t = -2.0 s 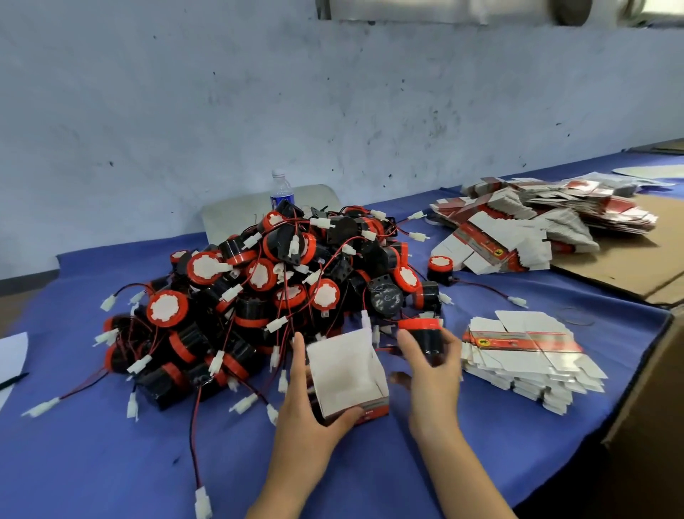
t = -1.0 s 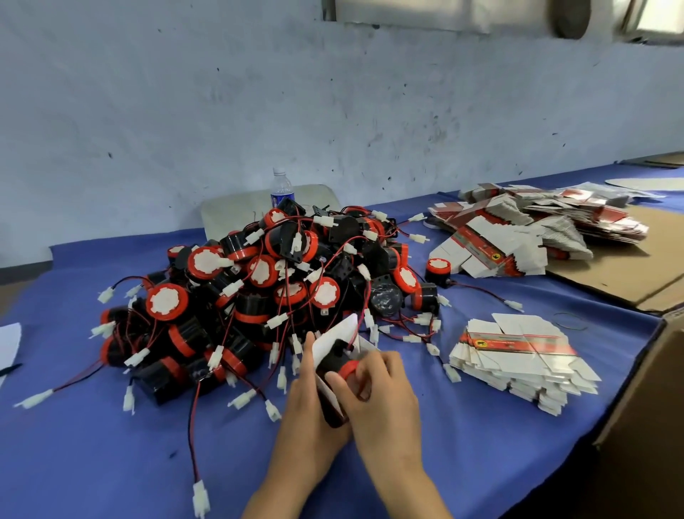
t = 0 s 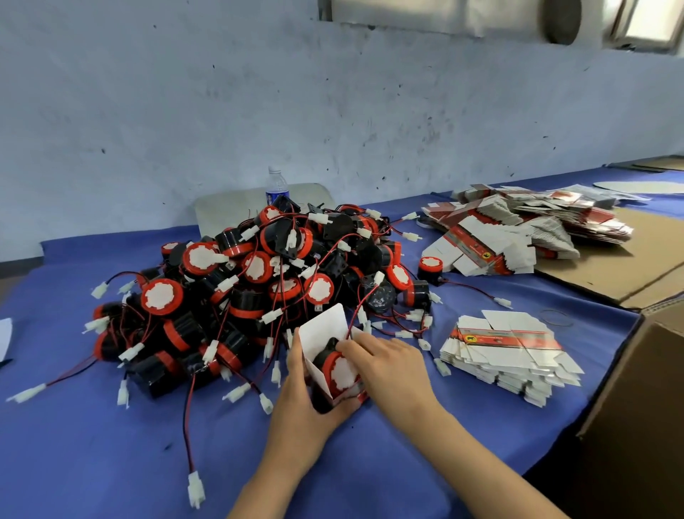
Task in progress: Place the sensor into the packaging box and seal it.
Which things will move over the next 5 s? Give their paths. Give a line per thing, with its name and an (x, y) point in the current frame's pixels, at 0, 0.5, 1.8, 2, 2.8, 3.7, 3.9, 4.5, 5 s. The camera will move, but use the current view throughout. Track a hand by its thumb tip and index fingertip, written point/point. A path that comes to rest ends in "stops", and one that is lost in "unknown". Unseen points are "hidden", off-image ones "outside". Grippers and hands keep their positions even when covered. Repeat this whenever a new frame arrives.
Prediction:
red and white packaging box: (332, 364) (336, 370) (338, 368) (335, 367) (337, 369) (343, 366) (345, 364) (366, 379) (363, 392)
left hand: (362, 397)/(294, 326) (364, 401)/(304, 327) (370, 398)/(281, 323) (369, 398)/(280, 325) (372, 398)/(288, 326) (342, 383)/(340, 343) (338, 388)/(349, 360) (370, 405)/(370, 381) (337, 385)/(343, 367)
right hand: (362, 389)/(343, 364) (356, 339)/(357, 353) (367, 309)/(369, 307) (345, 325)/(340, 321) (376, 373)/(370, 364) (356, 379)/(353, 378) (358, 387)/(360, 377) (357, 331)/(351, 352) (355, 383)/(343, 359)

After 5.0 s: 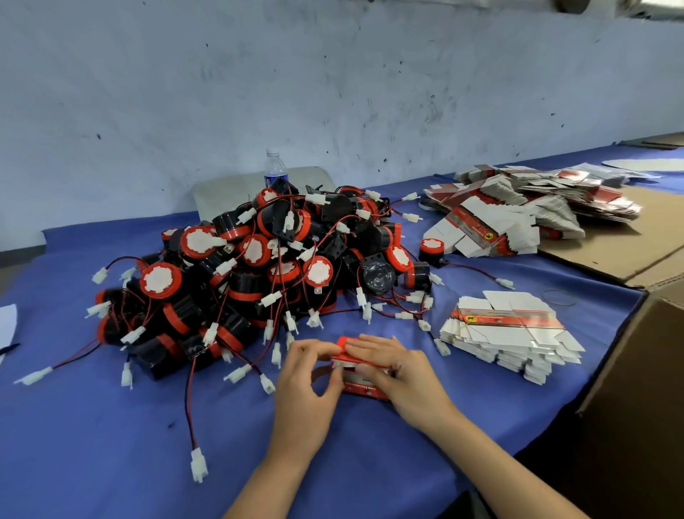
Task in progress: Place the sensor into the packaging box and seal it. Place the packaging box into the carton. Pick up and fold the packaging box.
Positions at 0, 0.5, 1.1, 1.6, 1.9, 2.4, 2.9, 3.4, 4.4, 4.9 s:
red and white packaging box: (361, 371) (359, 371) (360, 366) (393, 382) (670, 215) hidden hidden hidden hidden hidden
red and white packaging box: (508, 320) (508, 320) (508, 320) (508, 320) (508, 320) (508, 320) (501, 327) (536, 194) (347, 388) (393, 369)
left hand: (336, 364)/(341, 347) (330, 365)/(341, 360) (328, 374)/(342, 369) (392, 401)/(379, 347) (364, 380)/(340, 317) (355, 374)/(346, 322) (355, 376)/(350, 326) (357, 376)/(352, 329) (380, 398)/(310, 308) (334, 354)/(321, 311)
right hand: (354, 363)/(341, 339) (358, 365)/(344, 344) (370, 380)/(345, 350) (385, 410)/(397, 357) outside/(627, 221) (496, 343)/(497, 299) (507, 347)/(500, 339) (598, 190)/(586, 194) (354, 392)/(332, 395) (407, 333)/(403, 312)

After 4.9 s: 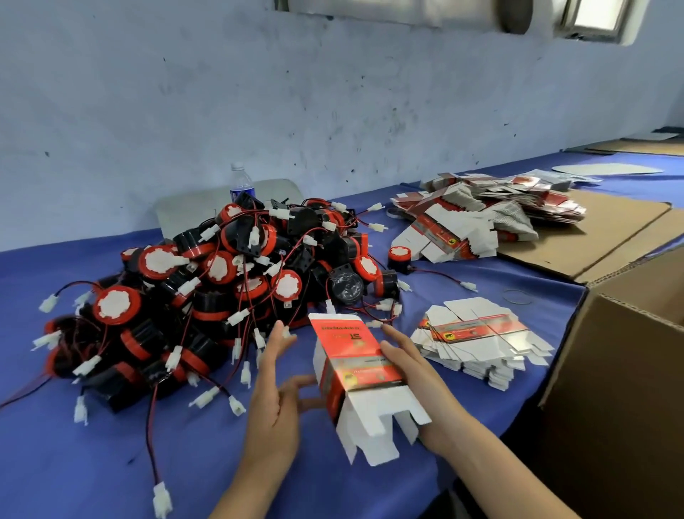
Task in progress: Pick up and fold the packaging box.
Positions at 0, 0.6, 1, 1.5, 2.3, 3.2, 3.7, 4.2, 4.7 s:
red and white packaging box: (361, 380) (338, 367) (306, 376) (316, 374) (283, 380) (313, 397) (312, 406) (339, 380) (319, 377)
left hand: (303, 370)/(286, 327) (345, 387)/(332, 376) (365, 428)/(260, 330) (329, 389)/(284, 333) (277, 362)/(281, 337) (283, 376)/(300, 359) (284, 380)/(284, 335) (331, 383)/(303, 324) (348, 416)/(295, 326)
right hand: (375, 343)/(371, 322) (335, 375)/(343, 314) (319, 364)/(300, 333) (377, 355)/(339, 328) (304, 401)/(308, 350) (322, 378)/(327, 335) (311, 376)/(300, 342) (342, 382)/(308, 328) (340, 400)/(287, 347)

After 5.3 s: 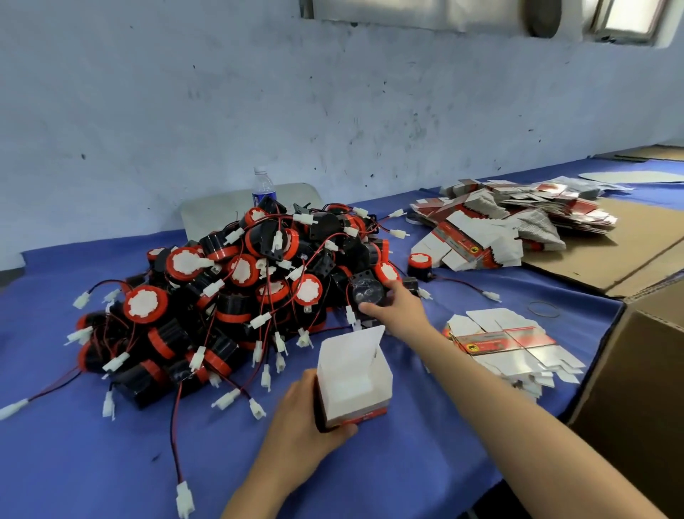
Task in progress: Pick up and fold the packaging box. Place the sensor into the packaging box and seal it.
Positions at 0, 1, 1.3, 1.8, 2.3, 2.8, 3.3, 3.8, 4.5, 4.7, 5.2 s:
red and white packaging box: (354, 383) (352, 379) (348, 373) (334, 374) (347, 375) (348, 374) (346, 373) (346, 373) (347, 370) stops
black and red round sensor with wire: (368, 292) (433, 211) (456, 241) (348, 365) (342, 387) (344, 385) (344, 385) (347, 384) hidden hidden hidden
left hand: (353, 426)/(339, 379) (351, 421)/(338, 379) (348, 413)/(331, 366) (355, 418)/(330, 389) (356, 419)/(333, 382) (357, 418)/(332, 379) (358, 417)/(332, 374) (358, 418)/(334, 373) (340, 392)/(341, 351) (338, 398)/(349, 371) (355, 412)/(361, 374)
right hand: (359, 305)/(377, 289) (426, 198)/(446, 190) (469, 242)/(458, 211) (336, 379)/(326, 330) (402, 337)/(416, 335) (377, 323)/(363, 312) (372, 353)/(363, 326) (367, 384)/(359, 368) (353, 388)/(350, 372) (366, 386)/(350, 369) (372, 374)/(368, 368)

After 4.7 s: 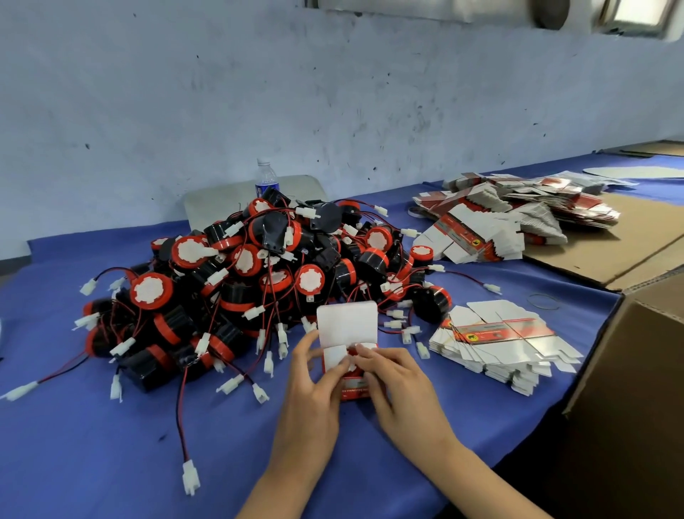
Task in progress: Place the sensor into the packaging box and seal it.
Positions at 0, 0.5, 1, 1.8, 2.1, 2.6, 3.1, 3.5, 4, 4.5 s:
red and white packaging box: (348, 354) (351, 354) (353, 352) (362, 375) (362, 378) (361, 377) (364, 375) (368, 378) (400, 347) outside
red and white packaging box: (502, 331) (502, 331) (502, 331) (502, 331) (502, 331) (502, 331) (502, 331) (502, 331) (502, 331) (516, 329)
left hand: (339, 384)/(350, 358) (356, 397)/(362, 361) (375, 400)/(363, 369) (358, 382)/(354, 374) (325, 378)/(340, 360) (330, 379)/(345, 371) (331, 386)/(344, 375) (362, 407)/(349, 360) (341, 389)/(325, 336) (532, 355)/(510, 301)
right hand: (367, 372)/(351, 356) (373, 361)/(369, 354) (379, 368)/(364, 371) (356, 355)/(343, 338) (357, 372)/(346, 347) (359, 378)/(347, 355) (368, 393)/(345, 359) (366, 396)/(368, 350) (392, 369)/(415, 338) outside

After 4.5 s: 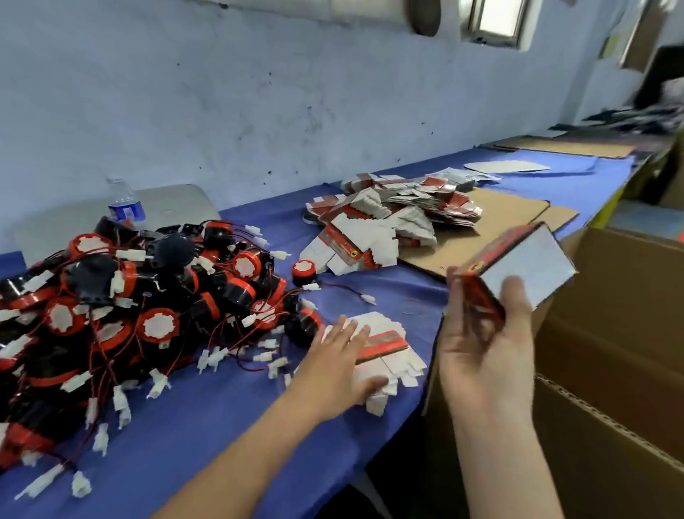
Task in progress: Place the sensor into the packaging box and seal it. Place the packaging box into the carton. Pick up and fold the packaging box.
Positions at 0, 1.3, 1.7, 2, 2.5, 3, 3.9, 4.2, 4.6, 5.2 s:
red and white packaging box: (374, 348) (330, 407) (301, 409) (277, 411) (234, 413) (225, 415) (196, 448) (182, 468) (177, 470) (172, 473)
right hand: (508, 276)/(487, 273) outside unknown

